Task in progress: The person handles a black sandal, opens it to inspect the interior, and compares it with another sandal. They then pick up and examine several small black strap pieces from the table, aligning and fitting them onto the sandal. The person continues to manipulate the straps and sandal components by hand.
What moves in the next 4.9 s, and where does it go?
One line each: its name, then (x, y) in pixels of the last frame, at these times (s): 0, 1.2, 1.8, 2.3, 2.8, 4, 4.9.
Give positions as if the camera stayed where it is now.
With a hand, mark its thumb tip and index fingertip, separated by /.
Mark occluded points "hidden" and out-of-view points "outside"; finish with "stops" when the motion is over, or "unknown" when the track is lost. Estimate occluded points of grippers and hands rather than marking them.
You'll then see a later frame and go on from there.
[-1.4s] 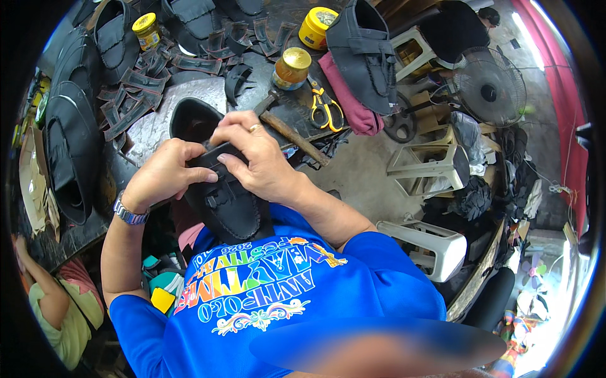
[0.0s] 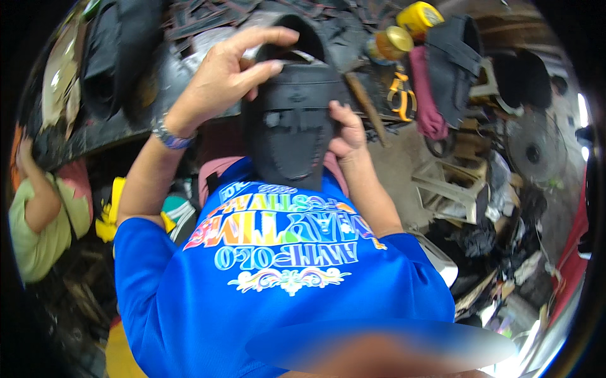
black leather shoe upper with tassel strap: (292, 109) (298, 101) (275, 93) (283, 89) (523, 103) (493, 110) (514, 127)
black leather shoe upper with tassel strap: (452, 66) (452, 66) (452, 66) (452, 66) (452, 66) (458, 69) (480, 78)
left hand: (274, 70)/(284, 47) (263, 122)/(239, 65) (223, 76)/(241, 65) (234, 72)/(242, 62) (310, 91)/(320, 86) (466, 69)/(463, 66) (471, 113)/(475, 107)
right hand: (331, 104)/(314, 87) (342, 116)/(313, 97) (328, 90)/(301, 78) (330, 111)/(311, 84) (516, 119)/(528, 112) (497, 121)/(501, 112) (501, 137)/(500, 128)

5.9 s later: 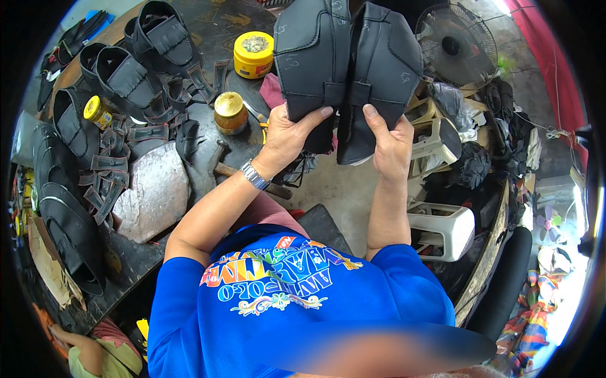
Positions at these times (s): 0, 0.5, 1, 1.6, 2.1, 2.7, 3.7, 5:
black leather shoe upper with tassel strap: (381, 80) (379, 81) (378, 80) (381, 79) (384, 84) (378, 101) (374, 102) (378, 110)
black leather shoe upper with tassel strap: (312, 66) (312, 70) (310, 69) (314, 71) (314, 72) (294, 93) (291, 94) (292, 100)
left hand: (326, 114)/(328, 99) (326, 116)/(329, 104) (325, 118)/(328, 106) (330, 123)/(333, 109) (331, 129)/(334, 115) (322, 157)/(324, 142) (323, 152)/(325, 140) (330, 152)/(330, 140)
right hand: (367, 108)/(364, 95) (365, 111)/(361, 98) (361, 116)/(358, 104) (366, 119)/(363, 108) (371, 124)/(371, 110) (369, 149)/(366, 138) (368, 147)/(360, 136) (355, 154)/(356, 137)

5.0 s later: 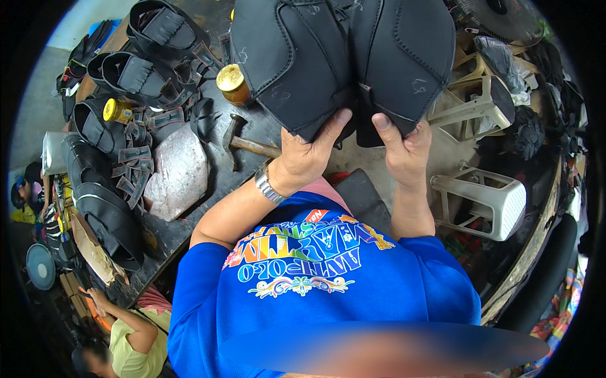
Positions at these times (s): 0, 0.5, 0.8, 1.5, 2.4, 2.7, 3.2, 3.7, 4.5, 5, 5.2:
black leather shoe upper with tassel strap: (400, 61) (409, 61) (414, 61) (346, 16) (343, 9) (352, 19) (331, 32) (320, 34) hidden hidden hidden
black leather shoe upper with tassel strap: (294, 61) (293, 67) (277, 75) (185, 167) (196, 169) (197, 166) (201, 163) (378, 10) (358, 23) (348, 7) (348, 7)
left hand: (344, 116)/(343, 102) (350, 120)/(349, 111) (268, 100)/(279, 77) (157, 202)/(168, 166) (186, 192)/(205, 158) (189, 188)/(207, 155) (214, 153)/(237, 123) (327, 200)/(336, 160) (302, 228)/(308, 208) (290, 216)/(296, 202) (292, 223)/(298, 206)
right hand: (372, 118)/(373, 96) (359, 123)/(362, 100) (400, 118)/(407, 94) outside outside outside outside outside outside (347, 15)/outside (355, 37)/outside

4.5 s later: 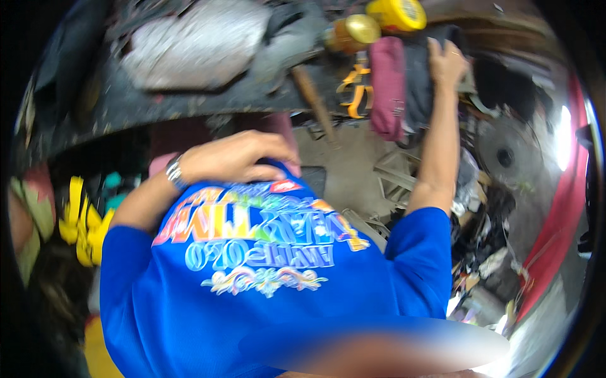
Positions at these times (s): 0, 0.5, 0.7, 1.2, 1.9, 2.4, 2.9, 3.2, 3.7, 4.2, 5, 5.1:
black leather shoe upper with tassel strap: (428, 76) (427, 57) (427, 57) (399, 48) (389, 49) (403, 50) (425, 48) stops
left hand: (282, 182)/(297, 166) (271, 162)/(279, 151) (265, 169)/(276, 156) (227, 184)/(236, 169) (214, 173)/(218, 167) (209, 175)/(223, 150) (204, 112)/(214, 90) (216, 117)/(232, 90) (244, 101)/(251, 60) (223, 63)/(232, 33) (210, 67)/(215, 60) (208, 67)/(214, 60)
right hand: (431, 39)/(445, 44) (420, 59)/(451, 59) (404, 74)/(445, 68) (387, 75)/(419, 60) (375, 77)/(408, 58) (387, 80)/(420, 66) (276, 52)/(287, 23) (261, 40)/(271, 5) outside outside outside outside

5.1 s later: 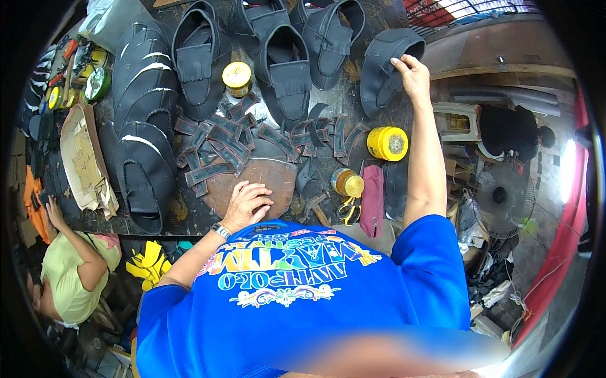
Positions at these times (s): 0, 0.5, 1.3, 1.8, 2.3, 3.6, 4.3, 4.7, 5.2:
black fringed loafer upper: (386, 70) (382, 72) (402, 41) (326, 35) (368, 44) (412, 92) (403, 73) stops
black fringed loafer upper: (331, 43) (331, 43) (350, 28) (228, 77) (264, 112) (346, 69) stops
black fringed loafer upper: (199, 60) (199, 60) (199, 60) (199, 60) (199, 60) (199, 60) (199, 60) (199, 60) (203, 77)
left hand: (266, 208)/(270, 203) (293, 176)/(297, 171) outside (151, 53)/(157, 49) (201, 89)/(210, 86) (347, 134)/(348, 121) (257, 175)/(262, 161) (245, 165)/(251, 148) (222, 142)/(223, 123)
right hand: (391, 59)/(397, 62) (375, 57)/(379, 56) (395, 18)/(401, 26) (301, 11)/(312, 8) (353, 24)/(367, 23) (398, 64)/(409, 66) (260, 63)/(263, 57) (259, 24)/(260, 21) (195, 69)/(195, 59)

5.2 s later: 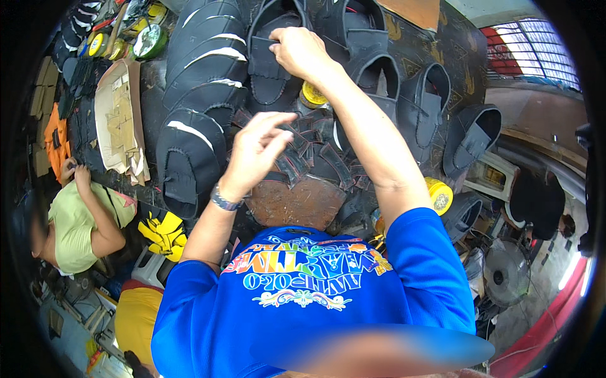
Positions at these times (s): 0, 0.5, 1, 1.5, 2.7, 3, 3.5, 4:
black fringed loafer upper: (275, 57) (334, 44) (419, 79) (426, 103) (412, 110) stops
black fringed loafer upper: (377, 90) (377, 90) (377, 90) (377, 90) (377, 90) (377, 90) (370, 100) (429, 87)
left hand: (285, 136)/(291, 117) (260, 118)/(260, 99) (298, 102)/(294, 80) (262, 139)/(270, 128) (278, 121)/(282, 106) (310, 63)/(311, 48) (359, 41)/(360, 29) outside
right hand: (271, 49)/(273, 38) (418, 17)/(420, 10) (476, 49)/(471, 47) (437, 80)/(440, 81) (375, 14)/(363, 7) (378, 32)/(373, 24) (380, 58)/(384, 41) (483, 40)/(483, 29)

